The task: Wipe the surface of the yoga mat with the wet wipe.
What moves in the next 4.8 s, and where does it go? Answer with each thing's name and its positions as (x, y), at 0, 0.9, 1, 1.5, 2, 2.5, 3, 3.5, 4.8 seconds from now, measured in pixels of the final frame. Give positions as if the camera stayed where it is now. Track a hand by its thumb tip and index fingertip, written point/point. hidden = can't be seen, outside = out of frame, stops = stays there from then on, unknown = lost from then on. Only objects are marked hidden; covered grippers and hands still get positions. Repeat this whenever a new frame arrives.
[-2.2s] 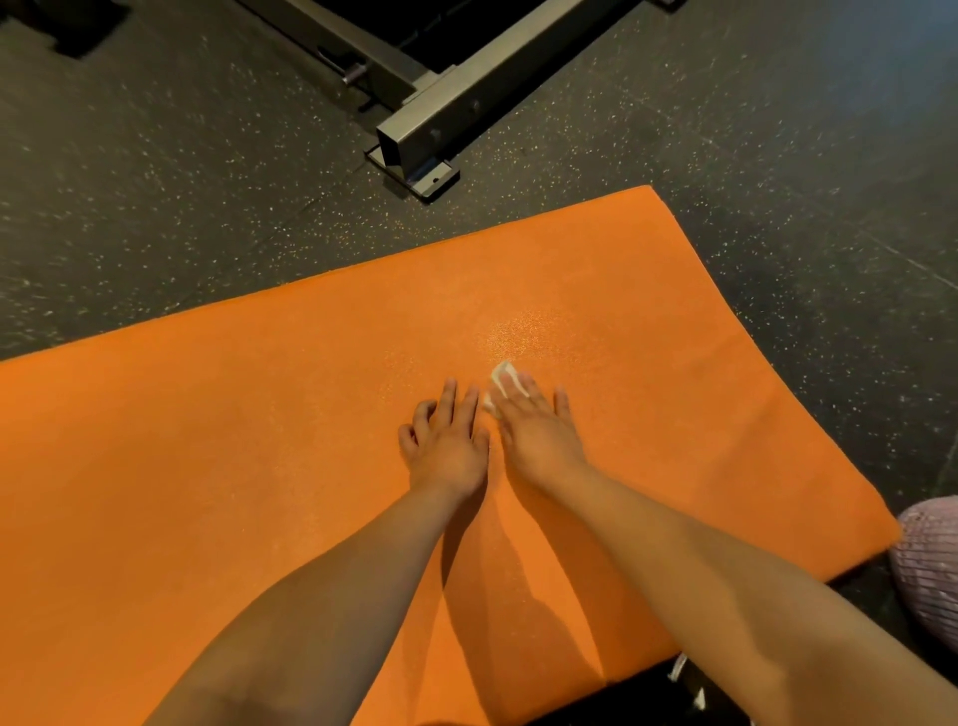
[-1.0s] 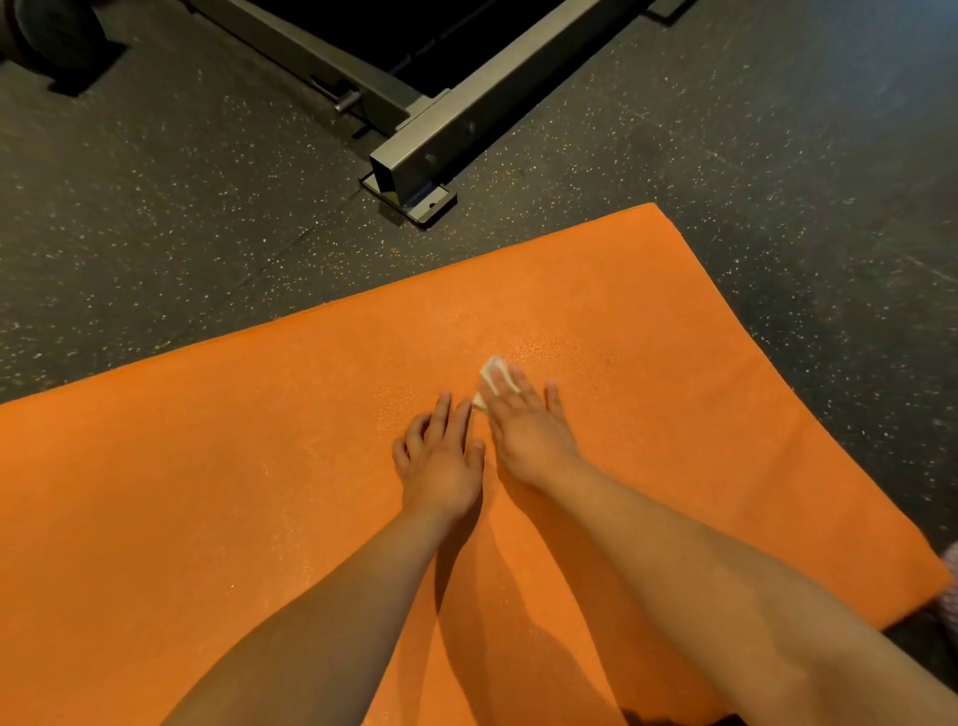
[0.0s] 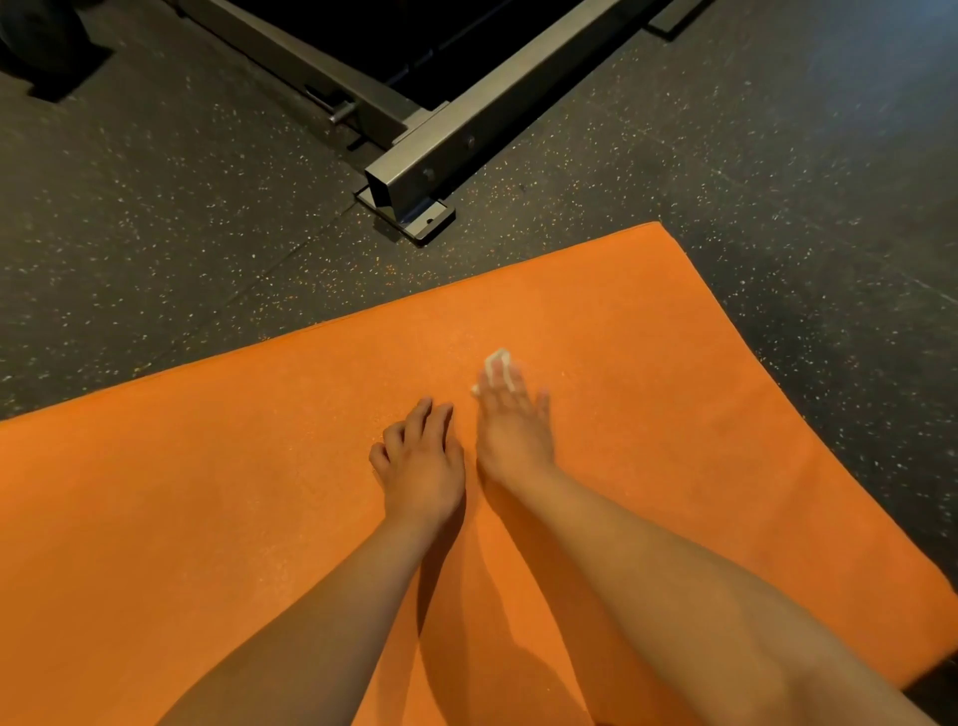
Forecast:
white wet wipe: (495, 370) (450, 340) (501, 316) (447, 292) (420, 359) (446, 483) (525, 585) (573, 687) (693, 713)
left hand: (451, 436)/(442, 402) (429, 377)/(417, 344) (433, 373)/(417, 340) (429, 374)/(416, 333) (417, 404)/(397, 372) (438, 532)/(421, 489) (514, 631)/(506, 571) (550, 689)/(560, 654) outside
right hand: (485, 414)/(484, 363) (458, 373)/(444, 332) (497, 355)/(496, 310) (444, 333)/(439, 285) (419, 395)/(402, 359) (443, 522)/(426, 479) (530, 630)/(514, 569) (593, 712)/(588, 628) outside/(685, 702)

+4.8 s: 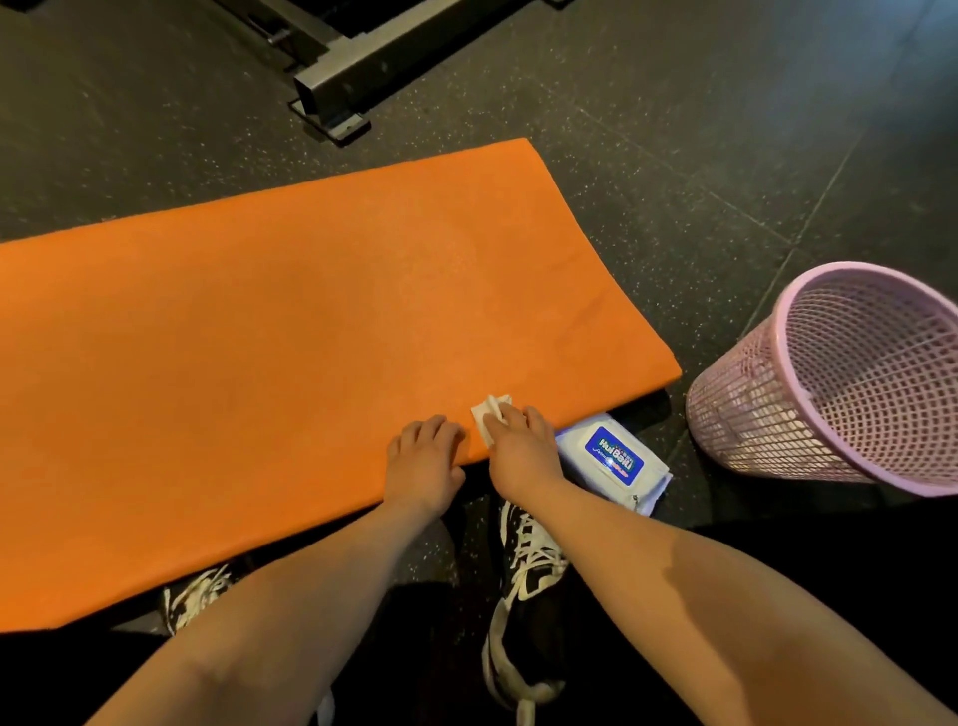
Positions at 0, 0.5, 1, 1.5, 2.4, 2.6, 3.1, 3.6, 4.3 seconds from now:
white wet wipe: (491, 415) (441, 407) (435, 414) (485, 399) (470, 414) (501, 398) (505, 399) (492, 391) (589, 376)
left hand: (458, 469)/(461, 431) (405, 443)/(403, 424) (360, 477)/(373, 441) (422, 438)/(415, 416) (431, 448)/(435, 422) (430, 455)/(436, 426) (445, 441)/(456, 415) (467, 425)/(471, 395) (497, 424)/(503, 394)
right hand: (498, 451)/(490, 414) (447, 429)/(442, 408) (441, 438)/(439, 406) (459, 427)/(463, 398) (448, 448)/(438, 416) (485, 430)/(488, 397) (487, 438)/(482, 399) (479, 427)/(472, 397) (564, 405)/(579, 372)

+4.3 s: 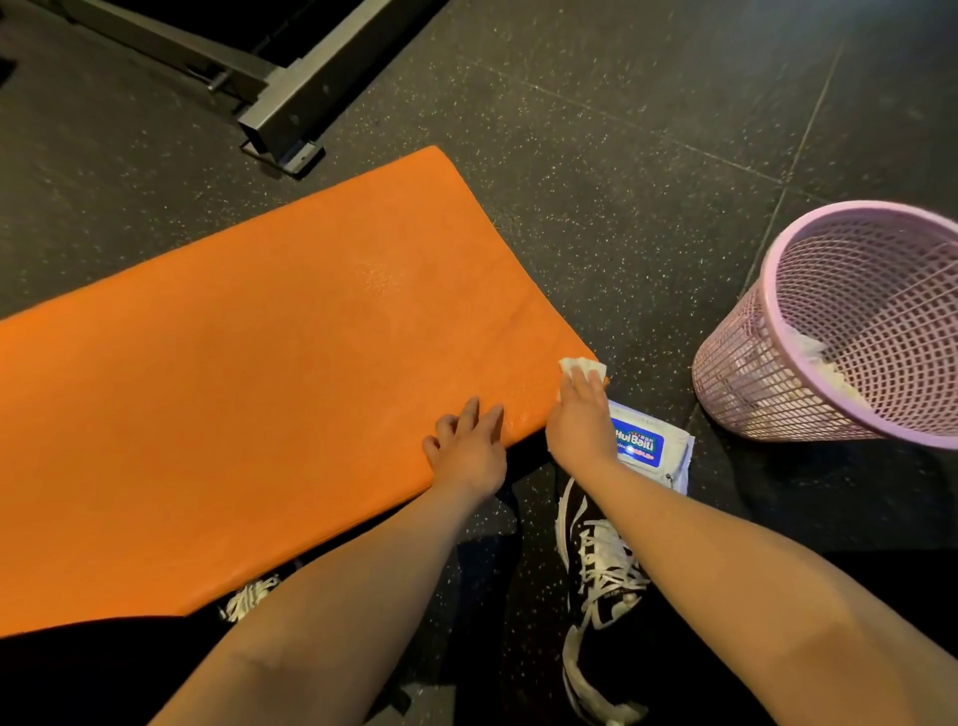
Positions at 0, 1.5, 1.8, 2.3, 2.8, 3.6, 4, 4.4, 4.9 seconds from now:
white wet wipe: (582, 371) (531, 372) (530, 379) (470, 393) (489, 372) (440, 377) (439, 368) (444, 370) (474, 355)
left hand: (495, 439)/(498, 405) (502, 410)/(493, 382) (495, 417)/(490, 387) (449, 426)/(444, 395) (419, 432)/(410, 402) (397, 441)/(388, 413) (408, 428)/(396, 398) (411, 430)/(403, 397) (422, 420)/(418, 389)
right hand: (561, 406)/(572, 368) (516, 404)/(515, 371) (512, 410)/(514, 374) (462, 424)/(455, 395) (467, 408)/(474, 374) (443, 412)/(428, 376) (435, 400)/(431, 370) (445, 398)/(436, 370) (457, 389)/(461, 356)

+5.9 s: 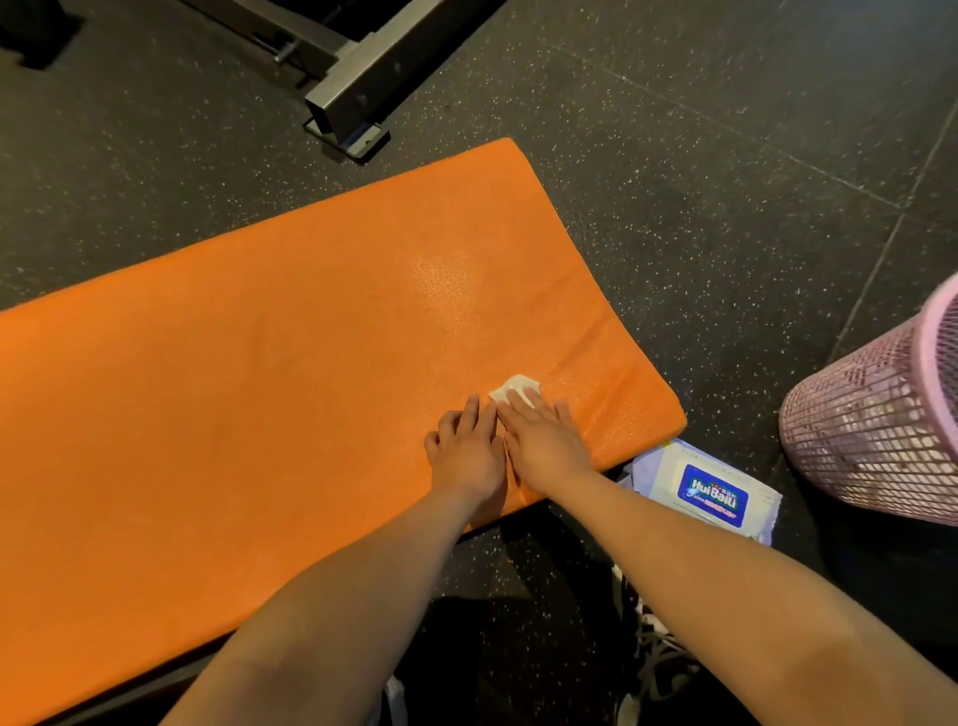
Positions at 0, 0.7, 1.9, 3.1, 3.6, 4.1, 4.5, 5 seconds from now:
white wet wipe: (515, 391) (516, 382) (605, 347) (480, 354) (482, 359) (468, 379) (485, 383) (480, 367)
left hand: (498, 431)/(491, 399) (494, 424)/(491, 392) (531, 407)/(531, 374) (447, 407)/(435, 373) (444, 413)/(435, 380) (448, 416)/(445, 385) (470, 419)/(464, 390) (463, 396)/(461, 372)
right hand: (508, 426)/(502, 394) (509, 417)/(504, 382) (576, 375)/(589, 340) (490, 394)/(473, 349) (472, 396)/(471, 358) (463, 413)/(459, 376) (482, 418)/(476, 381) (481, 401)/(469, 365)

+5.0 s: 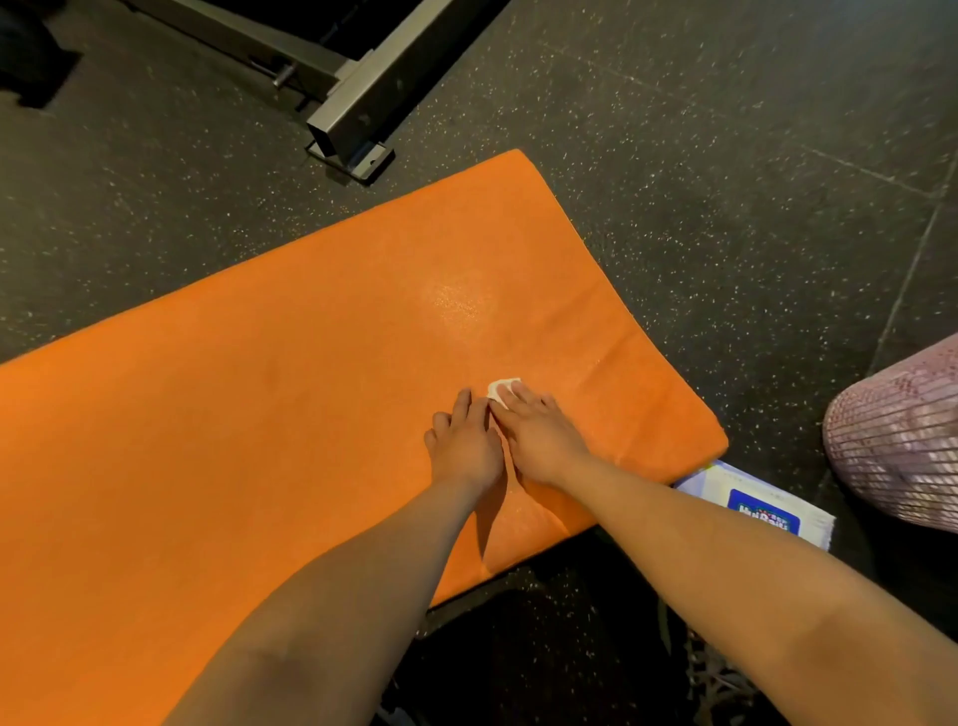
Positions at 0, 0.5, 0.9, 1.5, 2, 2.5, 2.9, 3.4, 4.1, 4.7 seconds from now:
white wet wipe: (504, 391) (510, 349) (526, 354) (640, 331) (607, 297) (574, 291) (605, 286) (592, 271) (501, 275) (483, 258)
left hand: (489, 423)/(485, 397) (488, 405)/(478, 373) (504, 400)/(495, 366) (538, 390)/(528, 359) (525, 359)/(516, 331) (495, 347)/(485, 318) (506, 336)/(495, 307) (504, 329)/(490, 298) (484, 304)/(477, 277) (464, 294)/(455, 267)
right hand: (508, 427)/(493, 389) (510, 384)/(500, 346) (526, 386)/(518, 351) (610, 356)/(637, 322) (587, 325)/(601, 290) (551, 322)/(562, 283) (581, 310)/(599, 276) (570, 296)/(585, 263) (501, 308)/(493, 271) (484, 281)/(479, 253)

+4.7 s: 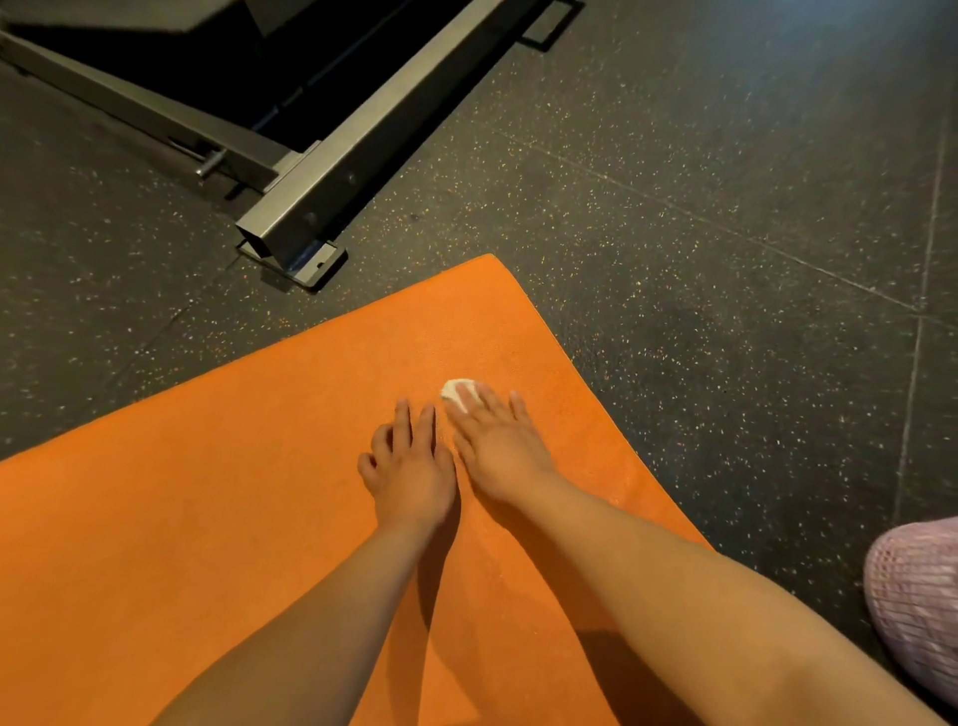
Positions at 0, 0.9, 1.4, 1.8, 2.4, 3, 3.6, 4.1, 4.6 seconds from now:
white wet wipe: (460, 394) (452, 376) (442, 374) (426, 374) (388, 367) (360, 387) (390, 323) (369, 311) (426, 318)
left hand: (438, 441)/(425, 404) (429, 414)/(416, 381) (422, 414)/(413, 380) (395, 423)/(386, 393) (364, 430)/(353, 398) (339, 404)/(322, 374) (341, 406)/(323, 373) (346, 403)/(328, 361) (400, 379)/(388, 340)
right hand: (462, 425)/(454, 387) (454, 408)/(445, 371) (443, 408)/(434, 372) (422, 412)/(410, 371) (400, 406)/(383, 366) (359, 418)/(352, 383) (402, 368)/(379, 317) (384, 359)/(357, 307) (429, 364)/(414, 315)

